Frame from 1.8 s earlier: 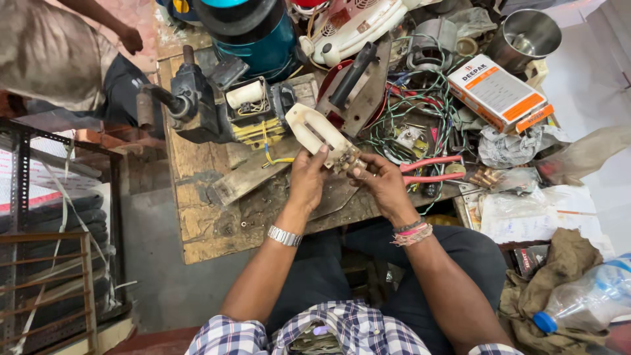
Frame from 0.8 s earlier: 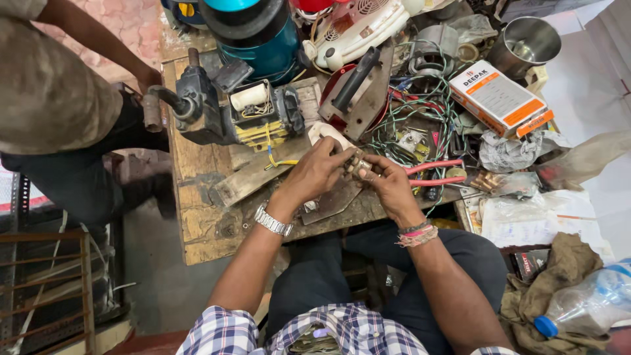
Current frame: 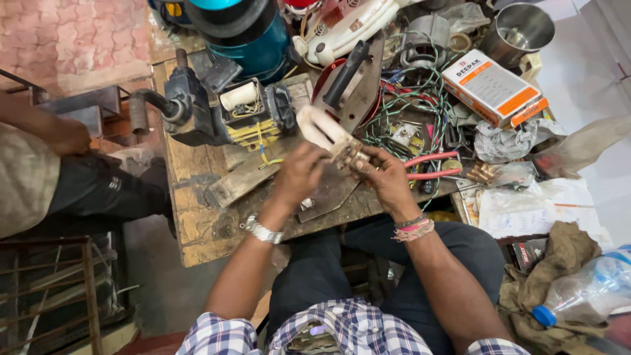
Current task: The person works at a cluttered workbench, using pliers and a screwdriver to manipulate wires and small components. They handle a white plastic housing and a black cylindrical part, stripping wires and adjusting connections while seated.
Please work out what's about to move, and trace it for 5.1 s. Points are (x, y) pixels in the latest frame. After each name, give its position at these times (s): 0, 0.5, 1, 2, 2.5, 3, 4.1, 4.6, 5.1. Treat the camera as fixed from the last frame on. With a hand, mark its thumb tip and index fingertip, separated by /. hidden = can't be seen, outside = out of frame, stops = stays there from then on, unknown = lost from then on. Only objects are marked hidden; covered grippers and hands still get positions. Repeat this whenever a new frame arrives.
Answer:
white slotted heating element with metal terminals: (329, 136) (332, 131) (323, 132) (335, 122) (330, 112) (345, 134) (308, 145) (316, 139) (323, 140)
red-handled pliers: (415, 169) (415, 169) (415, 169) (415, 169) (415, 169) (415, 169) (407, 167) (414, 155) (431, 129)
left hand: (325, 162)/(328, 156) (233, 206)/(235, 204) (325, 169)/(321, 155) (327, 143)/(329, 141) (340, 164)/(339, 152) (344, 179)/(340, 169) (282, 108)/(280, 105) (285, 106)/(286, 104) (301, 103)/(300, 104)
right hand: (358, 163)/(358, 149) (362, 160)/(361, 145) (359, 166)/(356, 148) (353, 171)/(350, 160) (356, 164)/(366, 146) (350, 169)/(348, 158) (413, 170)/(415, 161) (422, 171)/(437, 160) (432, 145)/(429, 149)

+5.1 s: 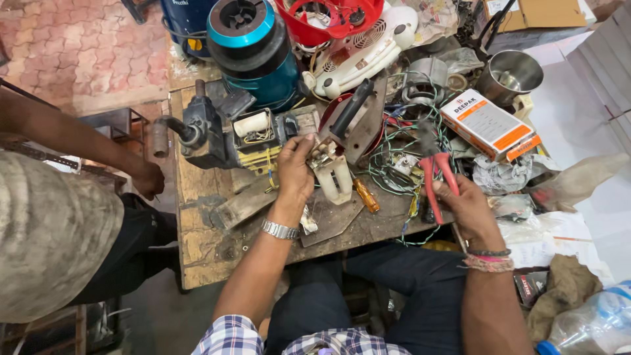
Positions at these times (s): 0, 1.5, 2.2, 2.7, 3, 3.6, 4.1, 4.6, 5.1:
white slotted heating element with metal terminals: (330, 173) (336, 162) (345, 154) (340, 152) (352, 154) (358, 156) (345, 155) (334, 154) (352, 154)
red-handled pliers: (435, 166) (362, 195) (355, 195) stops
left hand: (310, 137)/(310, 138) (330, 134)/(331, 133) (327, 131)/(330, 130) (326, 129)/(329, 129) (324, 128)/(326, 126) (323, 130)/(326, 130) (334, 132)/(335, 131) (323, 128)/(324, 127) (327, 131)/(331, 128)
right hand: (436, 181)/(432, 184) (365, 215)/(357, 208) (379, 215)/(353, 217) (370, 215)/(353, 214) (381, 213)/(354, 215) (380, 213)/(369, 222) (367, 216)/(360, 217) (377, 220)/(353, 214) (383, 215)/(359, 218)

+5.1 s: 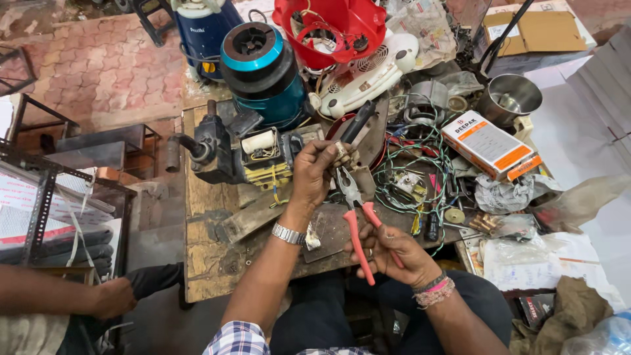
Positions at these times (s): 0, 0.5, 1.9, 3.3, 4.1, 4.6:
white slotted heating element with metal terminals: (356, 171) (330, 174) (349, 186) (356, 187) (358, 192) (362, 189)
red-handled pliers: (359, 211) (365, 206) (433, 185) stops
left hand: (332, 148)/(336, 146) (326, 152)/(327, 150) (350, 173)/(348, 169) (355, 172)/(354, 171) (359, 170)/(358, 166) (358, 169)/(356, 165)
right hand: (385, 231)/(361, 233) (365, 236)/(371, 210) (359, 186)/(361, 181) (364, 186)/(367, 180) (368, 185)/(374, 180) (369, 185)/(373, 180)

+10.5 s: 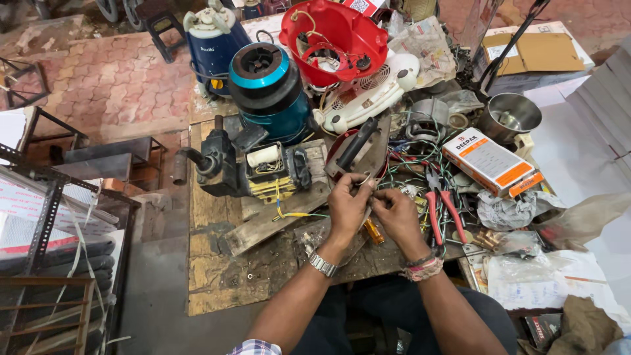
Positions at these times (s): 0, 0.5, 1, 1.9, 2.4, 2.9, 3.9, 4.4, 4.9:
left hand: (371, 180)/(367, 179) (371, 181)/(369, 180) (371, 181)/(367, 181) (368, 183)/(365, 183) (349, 172)/(349, 173) (360, 177)/(359, 178) (367, 179)/(363, 181) stops
right hand: (373, 199)/(376, 195) (371, 202)/(378, 200) (373, 201)/(376, 200) (370, 203)/(375, 201) (365, 199)/(361, 201) (369, 198)/(366, 204) (369, 200)/(373, 200) stops

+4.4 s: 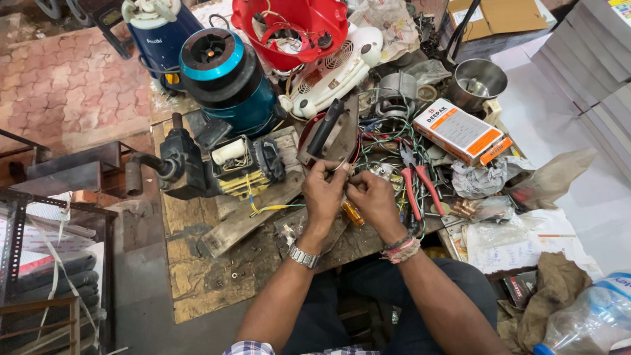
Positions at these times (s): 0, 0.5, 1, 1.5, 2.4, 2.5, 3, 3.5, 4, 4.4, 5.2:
white slotted heating element with metal terminals: (346, 177) (347, 178) (342, 187) (326, 188) (324, 179) (326, 182) (320, 164) (334, 160) (334, 158) (348, 156) (348, 154)
red-handled pliers: (414, 174) (414, 174) (414, 174) (414, 174) (416, 177) (414, 175) (366, 193) (336, 204) (338, 200) (348, 201) (350, 196)
left hand: (345, 165)/(341, 166) (346, 166)/(341, 167) (341, 168)/(338, 171) (309, 161)/(308, 163) (304, 151)/(304, 153) (304, 149)/(305, 152) (296, 133)/(298, 134) (310, 135)/(312, 134) (313, 137)/(314, 136) (321, 138)/(320, 140) (317, 132)/(319, 133)
right hand: (349, 186)/(353, 184) (349, 186)/(353, 185) (343, 187)/(345, 184) (375, 217)/(376, 217) (413, 187)/(428, 179) (417, 177)/(425, 176) (394, 225)/(363, 193) (358, 241)/(332, 211) (368, 238)/(333, 207) (359, 233)/(353, 200) (374, 228)/(349, 213)

